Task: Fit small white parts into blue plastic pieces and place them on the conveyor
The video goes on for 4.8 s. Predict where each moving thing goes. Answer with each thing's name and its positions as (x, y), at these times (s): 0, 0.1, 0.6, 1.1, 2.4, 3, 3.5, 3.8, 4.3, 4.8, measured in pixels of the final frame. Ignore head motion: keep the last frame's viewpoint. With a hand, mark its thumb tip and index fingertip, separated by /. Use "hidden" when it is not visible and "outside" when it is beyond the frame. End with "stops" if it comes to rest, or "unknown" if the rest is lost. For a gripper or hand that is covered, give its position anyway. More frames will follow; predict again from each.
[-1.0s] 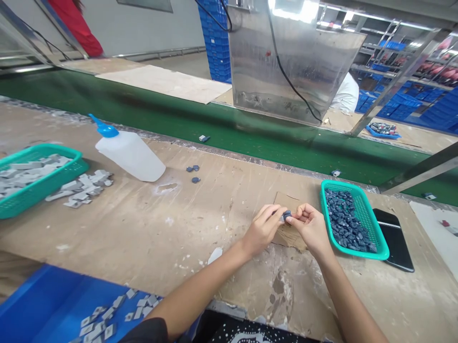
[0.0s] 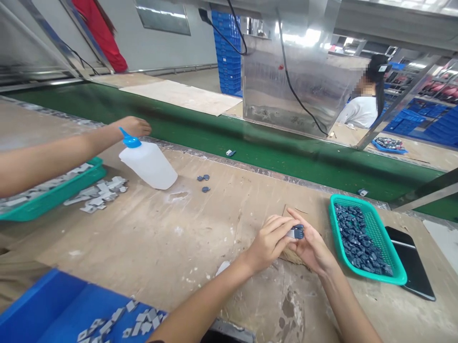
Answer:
blue and white plastic piece: (293, 232) (292, 232) (289, 215) (275, 165) (326, 181) stops
small dark blue cap: (299, 232) (298, 232) (287, 215) hidden hidden hidden hidden hidden hidden hidden
blue and white plastic piece: (230, 152) (230, 152) (230, 152) (230, 152) (272, 222) (281, 229) (288, 229) (319, 223) (282, 166) (290, 167)
small dark blue cap: hidden hidden hidden hidden (302, 232) (298, 231) (298, 229) (299, 223) (275, 166) hidden
blue and white plastic piece: hidden (180, 134) (180, 134) (180, 134) (180, 134) (180, 134) (180, 134) (180, 134) (180, 134) (209, 156)
left hand: (291, 236)/(301, 224) (291, 236)/(301, 224) (281, 219)/(286, 210) (277, 168)/(276, 161) (283, 225)/(286, 213) (292, 236)/(296, 228) (292, 239)/(296, 227) (294, 228)/(296, 217) (275, 170)/(275, 165) (243, 155)/(243, 152)
right hand: (301, 229)/(288, 210) (300, 230)/(290, 211) (333, 226)/(340, 203) (361, 235)/(350, 226) (306, 232)/(300, 232) (301, 230)/(306, 215) (295, 233)/(301, 224) (339, 224)/(342, 208) (349, 230)/(344, 228) (354, 226)/(352, 226)

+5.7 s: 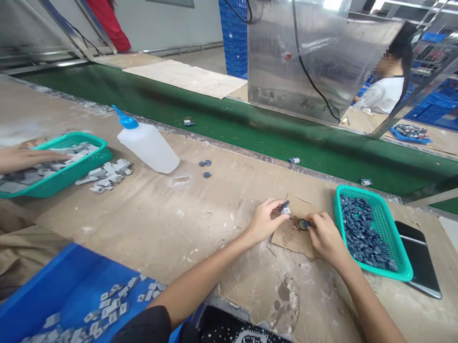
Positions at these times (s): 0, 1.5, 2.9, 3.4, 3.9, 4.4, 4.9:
blue and white plastic piece: (285, 207) (259, 187) (245, 196) (255, 201) (284, 216) (334, 207) (315, 165)
small dark blue cap: (306, 223) (269, 208) (271, 197) (273, 200) (290, 215) (325, 208) hidden
blue and white plastic piece: (188, 122) (188, 122) (188, 122) (188, 122) (188, 122) (188, 122) (274, 147)
left hand: (287, 217)/(288, 203) (267, 196)/(262, 184) (262, 202)/(265, 192) (269, 207)/(273, 195) (283, 219)/(291, 208) (317, 209)/(324, 203) (271, 151)/(273, 148)
right hand: (312, 227)/(307, 226) (332, 222)/(346, 212) (271, 197)/(272, 196) (272, 200)/(275, 201) (290, 220)/(283, 207) (334, 213)/(332, 195) (352, 233)/(347, 233)

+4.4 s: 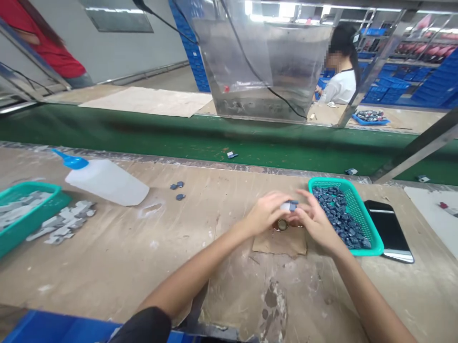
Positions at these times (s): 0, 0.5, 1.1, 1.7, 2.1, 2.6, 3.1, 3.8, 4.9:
blue and white plastic piece: (288, 206) (266, 169) stops
blue and white plastic piece: (232, 154) (240, 158) (257, 209) (264, 220) (266, 226) (265, 230) (266, 235) (265, 239) (263, 230)
small dark blue cap: hidden hidden (315, 215) (281, 225) (277, 225) (265, 227) (267, 232) (268, 236) (268, 229)
left hand: (286, 209)/(293, 202) (243, 160)/(245, 157) (259, 218)/(258, 205) (262, 229)/(262, 215) (263, 233)/(264, 223) (262, 236)/(263, 223) (262, 238)/(265, 227) (263, 243)/(267, 233) (266, 240)/(267, 228)
right hand: (297, 210)/(298, 192) (330, 223)/(326, 224) (312, 218)/(312, 211) (286, 226)/(281, 218) (276, 226)/(288, 211) (264, 230)/(279, 214) (266, 237)/(275, 224) (269, 241)/(277, 239) (268, 236)/(276, 233)

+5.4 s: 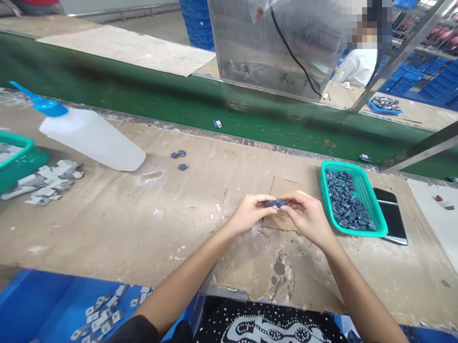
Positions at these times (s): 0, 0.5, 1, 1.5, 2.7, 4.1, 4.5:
blue and white plastic piece: (272, 204) (273, 204) (275, 205) (281, 209) (273, 136) stops
small dark blue cap: (281, 203) (283, 204) (283, 206) (288, 211) hidden hidden hidden
blue and white plastic piece: (218, 124) (218, 124) (218, 124) (218, 124) (246, 128) (261, 183) (251, 186)
small dark blue cap: hidden hidden hidden hidden hidden (328, 190) (309, 193)
left hand: (278, 212)/(280, 206) (278, 210)/(279, 206) (279, 212)/(282, 206) (284, 218)/(283, 213) (251, 132)/(250, 126) (273, 189)/(271, 177) (277, 196)/(277, 184)
right hand: (283, 206)/(279, 203) (283, 207)/(282, 208) (288, 208)/(284, 212) (289, 215)/(287, 213) (337, 196)/(332, 182) (330, 191)/(323, 185) (305, 198)/(308, 190)

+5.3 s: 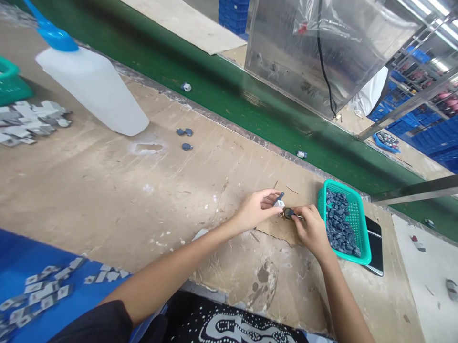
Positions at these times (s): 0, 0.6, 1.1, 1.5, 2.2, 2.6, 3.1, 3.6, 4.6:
blue and white plastic piece: (279, 201) (281, 210) (287, 215) (291, 227) (303, 158) (327, 141) stops
small dark blue cap: (290, 212) (289, 210) (293, 217) (296, 229) (279, 156) hidden hidden hidden hidden
blue and white plastic piece: (186, 87) (186, 87) (186, 87) (186, 87) (186, 87) (239, 127) (275, 154) (307, 203) (300, 212)
small dark blue cap: hidden hidden hidden hidden hidden hidden (351, 218) (293, 214) (292, 208)
left hand: (282, 210)/(283, 195) (282, 220)/(285, 209) (284, 221)/(292, 211) (287, 232)/(295, 223) (274, 159)/(278, 153) (254, 126)/(252, 118) (263, 157)/(261, 146) (281, 206)/(284, 192) (285, 215)/(289, 204)
right hand: (296, 216)/(294, 218) (294, 213)/(306, 218) (298, 218)/(305, 216) (301, 229)/(294, 218) (337, 226)/(332, 216) (339, 219)/(333, 212) (353, 221)/(353, 217) (298, 218)/(292, 218) (293, 211)/(304, 210)

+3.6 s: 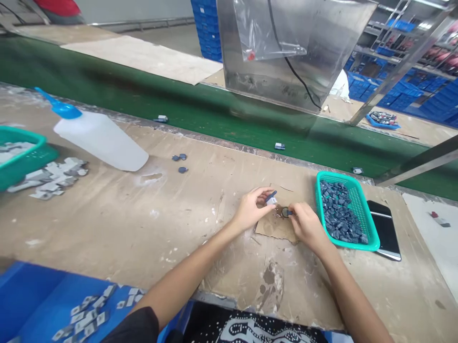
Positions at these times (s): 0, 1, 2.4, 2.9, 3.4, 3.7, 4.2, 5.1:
blue and white plastic piece: (271, 198) (271, 208) (301, 205) (297, 188) (290, 151) stops
small dark blue cap: (288, 212) (283, 206) (294, 212) (288, 191) hidden hidden hidden hidden
blue and white plastic piece: (162, 118) (162, 118) (162, 118) (162, 118) (222, 144) (245, 154) (250, 199) (253, 203)
small dark blue cap: hidden hidden hidden hidden hidden hidden (288, 211) (291, 201)
left hand: (274, 206)/(275, 192) (279, 214)/(281, 203) (283, 213)/(285, 202) (284, 192)/(290, 183) (234, 140)/(233, 135) (226, 148)/(229, 147) (261, 183)/(261, 184) (278, 204)/(278, 201)
right hand: (293, 215)/(288, 216) (284, 209)/(295, 205) (300, 210)/(288, 198) (308, 207)/(310, 185) (332, 203)/(329, 201) (341, 204)/(335, 199) (294, 213)/(286, 209) (293, 202)/(299, 189)

